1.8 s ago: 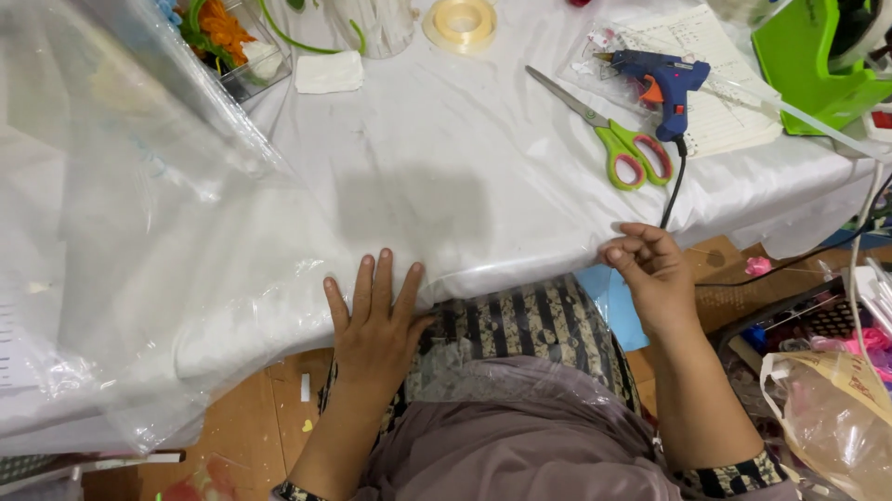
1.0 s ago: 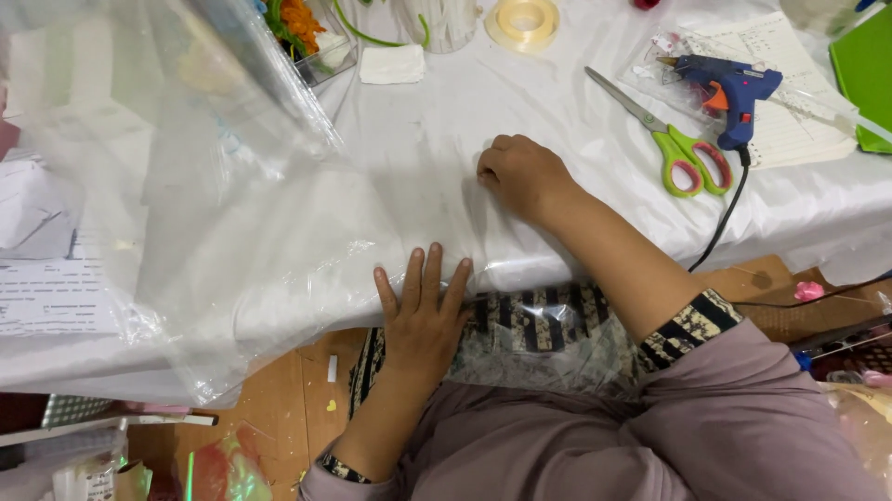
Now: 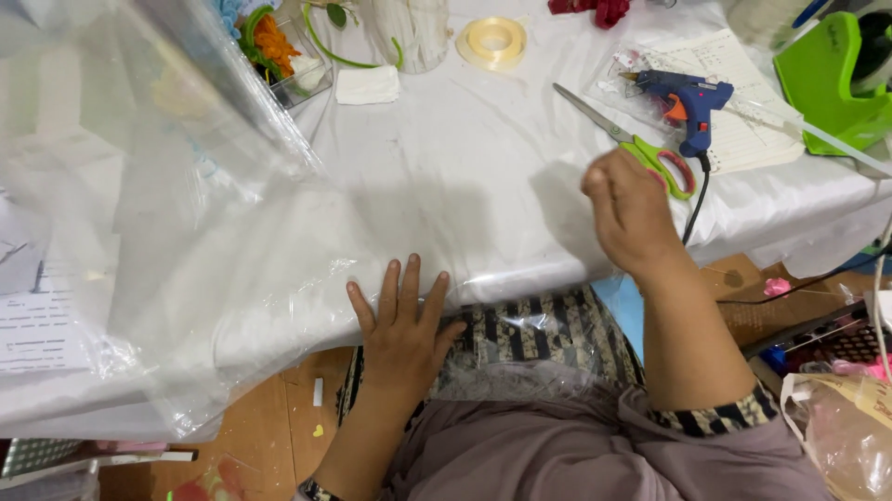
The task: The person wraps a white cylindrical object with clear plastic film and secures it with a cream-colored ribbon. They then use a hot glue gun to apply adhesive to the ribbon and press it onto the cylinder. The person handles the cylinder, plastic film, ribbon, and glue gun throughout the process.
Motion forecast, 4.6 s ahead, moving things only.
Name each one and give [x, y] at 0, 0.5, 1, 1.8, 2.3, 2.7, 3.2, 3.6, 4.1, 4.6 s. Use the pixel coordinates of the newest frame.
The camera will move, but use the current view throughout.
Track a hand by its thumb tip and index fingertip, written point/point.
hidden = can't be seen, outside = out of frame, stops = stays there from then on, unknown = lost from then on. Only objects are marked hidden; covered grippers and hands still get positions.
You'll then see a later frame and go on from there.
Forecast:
blue hot glue gun: [693, 99] [693, 99] [693, 99] [693, 99] [691, 95] [716, 63] [744, 88] [737, 74] [707, 81] [718, 91]
left hand: [465, 320]/[445, 275] [478, 294]/[447, 238] [484, 291]/[458, 231] [491, 288]/[461, 233] [490, 289]/[461, 232] [487, 289]/[462, 230] [490, 286]/[462, 226] [493, 282]/[467, 230] [487, 277]/[456, 230] [502, 246]/[475, 201]
right hand: [593, 168]/[589, 188] [577, 282]/[587, 239] [586, 282]/[598, 244] [710, 138]/[726, 129] [692, 125]/[709, 127] [706, 106]/[730, 112] [708, 159]/[702, 152] [715, 113]/[724, 109] [697, 92]/[721, 80] [585, 206]/[593, 192]

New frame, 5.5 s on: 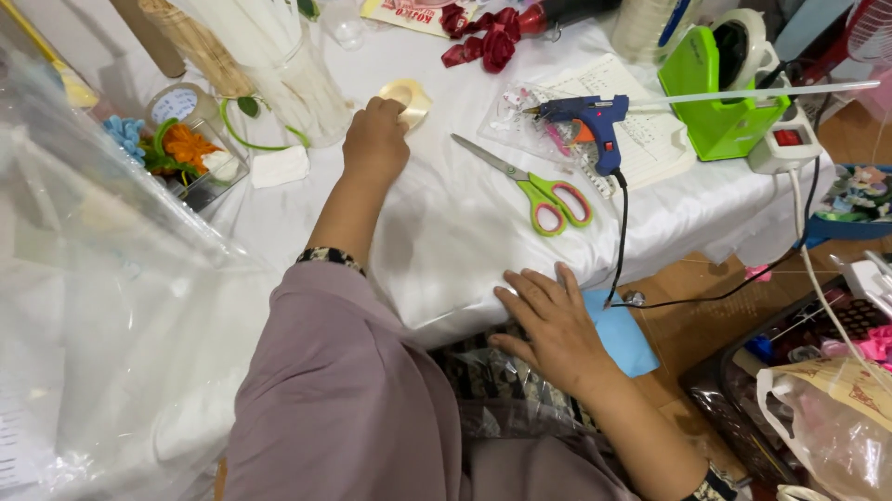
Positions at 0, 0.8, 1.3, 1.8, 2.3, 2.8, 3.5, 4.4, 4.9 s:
cream ribbon roll: [404, 103] [402, 279] [371, 335] [253, 319] [211, 329] [213, 338] stops
left hand: [398, 127]/[397, 113] [380, 304]/[394, 298] [377, 366]/[369, 346] [262, 360]/[248, 344] [284, 338]/[238, 317] [432, 330]/[431, 300] [382, 356]/[395, 342] [401, 378]/[398, 334] [396, 386]/[396, 337]
right hand: [490, 338]/[496, 290] [444, 335]/[443, 299] [519, 273]/[525, 279] [545, 270]/[551, 276] [506, 298]/[519, 285] [508, 348]/[513, 328] [411, 338]/[428, 285] [414, 328]/[441, 285] [415, 332]/[452, 255]

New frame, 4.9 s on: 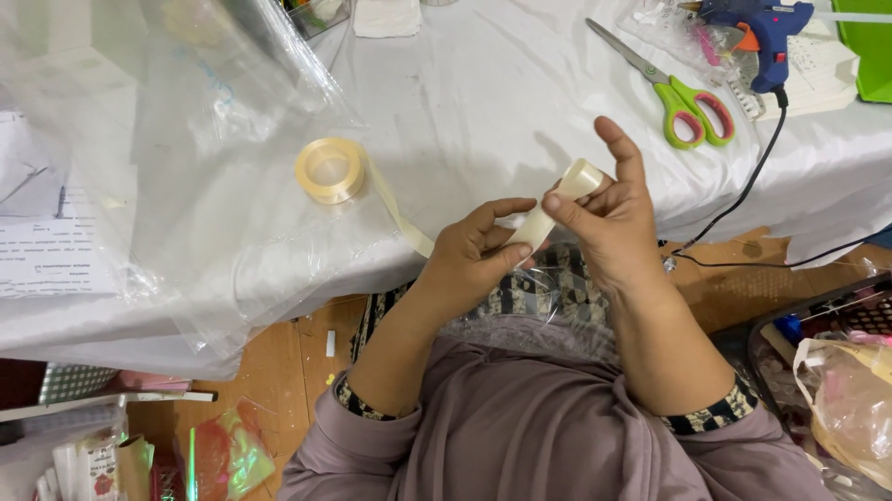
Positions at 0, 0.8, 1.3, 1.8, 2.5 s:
left hand: [533, 249]/[532, 203] [500, 229]/[498, 218] [469, 224]/[470, 187] [458, 224]/[475, 211] [464, 221]/[480, 212]
right hand: [547, 206]/[602, 130] [598, 175]/[674, 119] [633, 187]/[655, 137] [643, 193]/[647, 148] [632, 198]/[661, 142]

